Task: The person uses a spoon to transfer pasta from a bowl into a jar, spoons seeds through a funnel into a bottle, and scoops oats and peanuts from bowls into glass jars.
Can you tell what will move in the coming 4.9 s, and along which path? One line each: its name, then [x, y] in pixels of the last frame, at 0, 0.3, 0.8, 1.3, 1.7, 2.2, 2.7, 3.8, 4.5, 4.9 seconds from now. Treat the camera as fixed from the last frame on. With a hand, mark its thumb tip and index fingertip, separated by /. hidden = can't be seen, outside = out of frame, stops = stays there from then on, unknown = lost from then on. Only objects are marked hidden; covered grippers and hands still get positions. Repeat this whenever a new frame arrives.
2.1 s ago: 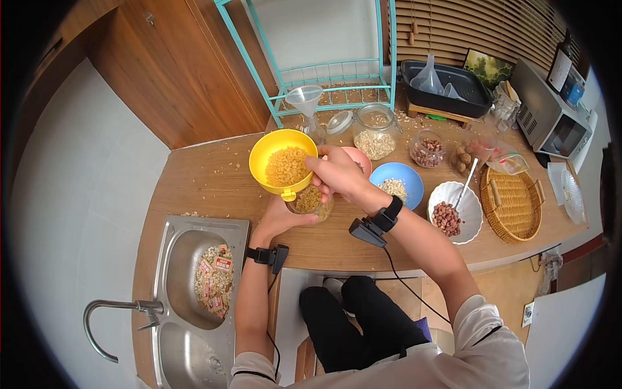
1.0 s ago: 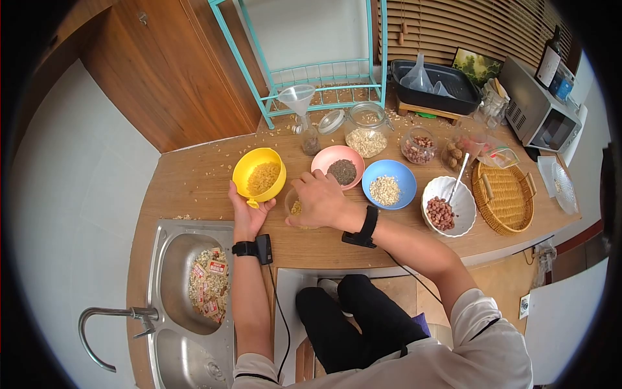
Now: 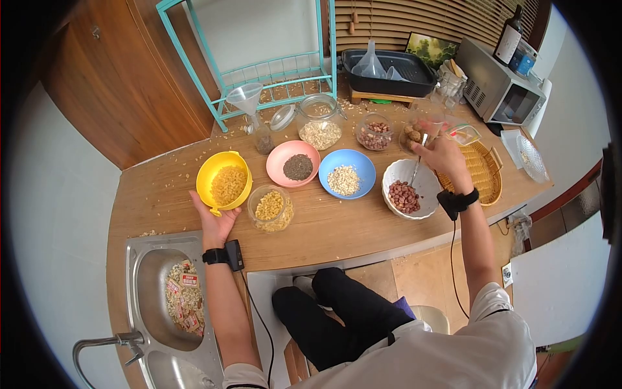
metal spoon: [417, 163] [417, 161] [426, 152] [350, 135] [248, 138] [244, 142] [250, 147] [252, 153] [255, 147] [262, 148]
right hand: [417, 145]/[427, 131] [419, 145]/[427, 149] [435, 137]/[442, 140] [388, 107]/[378, 111] [272, 113]/[269, 117] [257, 123]/[255, 126] [260, 123]/[260, 130] [260, 134]/[257, 147] [268, 121]/[263, 135] [273, 117]/[269, 133]

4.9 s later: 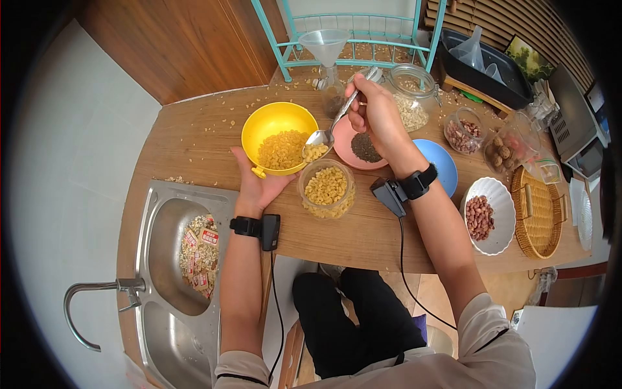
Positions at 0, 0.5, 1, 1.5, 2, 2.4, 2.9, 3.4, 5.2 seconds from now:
metal spoon: [341, 114] [346, 118] [343, 119] [325, 107] [314, 108] [312, 122] [317, 119] [320, 115] [344, 124]
right hand: [360, 76]/[350, 95] [353, 79]/[349, 103] [344, 80]/[343, 110] [346, 77]/[333, 98] [331, 87]/[321, 99] [324, 95]/[317, 112] [328, 95]/[320, 112] [343, 84]/[331, 102] [346, 82]/[341, 112]

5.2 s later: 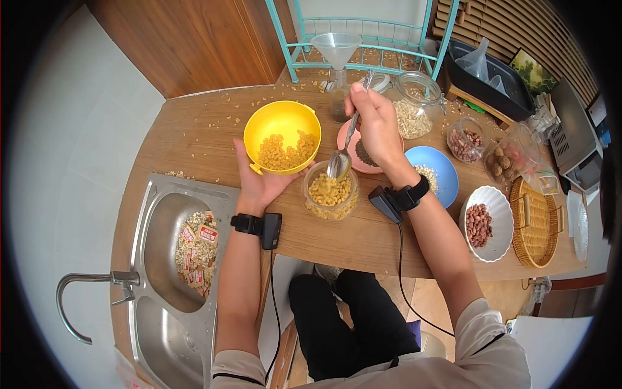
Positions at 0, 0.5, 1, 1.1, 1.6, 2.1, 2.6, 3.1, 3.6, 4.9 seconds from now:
metal spoon: [353, 126] [346, 100] [312, 120] [314, 124] [319, 122] [330, 113] [350, 118] [355, 122] [360, 114] [324, 125]
right hand: [357, 85]/[350, 114] [379, 75]/[359, 93] [328, 102]/[318, 113] [328, 102]/[318, 116] [337, 97]/[326, 114] [356, 85]/[342, 101] [371, 80]/[360, 99] [362, 80]/[355, 108] [380, 72]/[360, 98] [339, 91]/[329, 115]

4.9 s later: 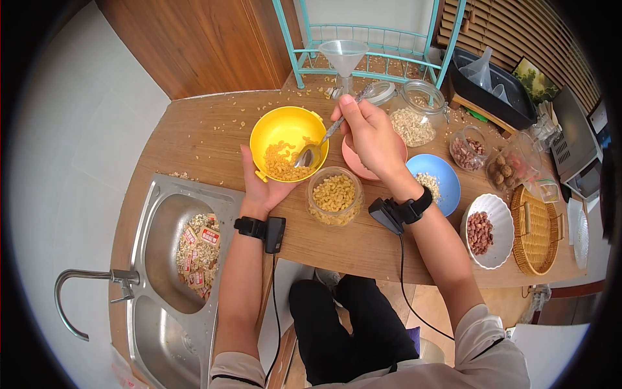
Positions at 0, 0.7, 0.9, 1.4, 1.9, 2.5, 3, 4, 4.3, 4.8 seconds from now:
metal spoon: [330, 131] [335, 130] [341, 125] [357, 129] [365, 131] [364, 132] [366, 130] [333, 120] [331, 125] [334, 127]
right hand: [346, 98]/[336, 121] [355, 96]/[343, 115] [367, 91]/[355, 108] [381, 86]/[372, 106] [380, 84]/[372, 112] [374, 85]/[367, 116] [378, 84]/[371, 114] [349, 99]/[337, 113] [344, 102]/[333, 120] [353, 95]/[339, 117]

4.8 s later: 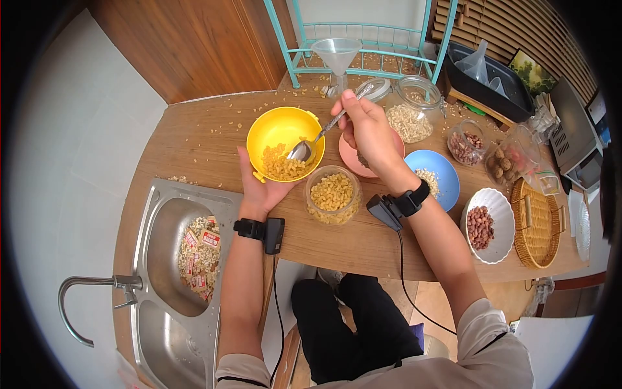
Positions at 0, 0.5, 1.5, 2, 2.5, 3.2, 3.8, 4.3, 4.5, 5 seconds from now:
metal spoon: [329, 125] [334, 121] [357, 128] [356, 130] [355, 132] [329, 122] [324, 131] [332, 125] [339, 121] [349, 123]
right hand: [347, 93]/[334, 116] [359, 88]/[345, 108] [369, 82]/[364, 111] [364, 84]/[360, 116] [363, 88]/[357, 121] [341, 97]/[330, 113] [338, 101]/[328, 123] [355, 91]/[341, 112] [363, 87]/[348, 108] [375, 86]/[362, 106]

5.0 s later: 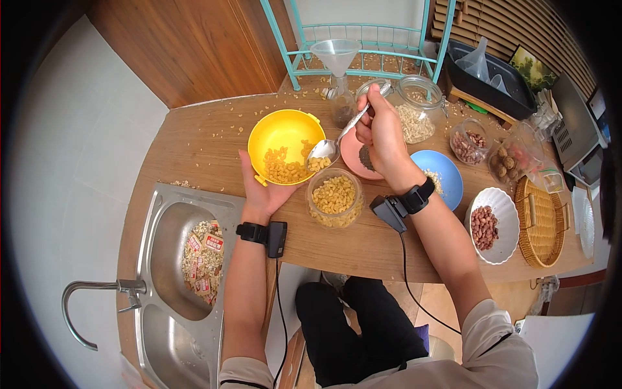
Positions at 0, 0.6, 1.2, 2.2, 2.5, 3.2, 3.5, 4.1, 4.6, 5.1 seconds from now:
metal spoon: [350, 124] [360, 129] [343, 116] [327, 131] [323, 132] [336, 122] [340, 121] [349, 131] [348, 131] [331, 111]
right hand: [375, 87]/[362, 108] [370, 84]/[363, 119] [375, 83]/[354, 107] [342, 96]/[332, 119] [336, 97]/[328, 120] [358, 83]/[345, 107] [365, 81]/[354, 104] [357, 81]/[358, 111] [350, 80]/[352, 119] [357, 76]/[340, 106]

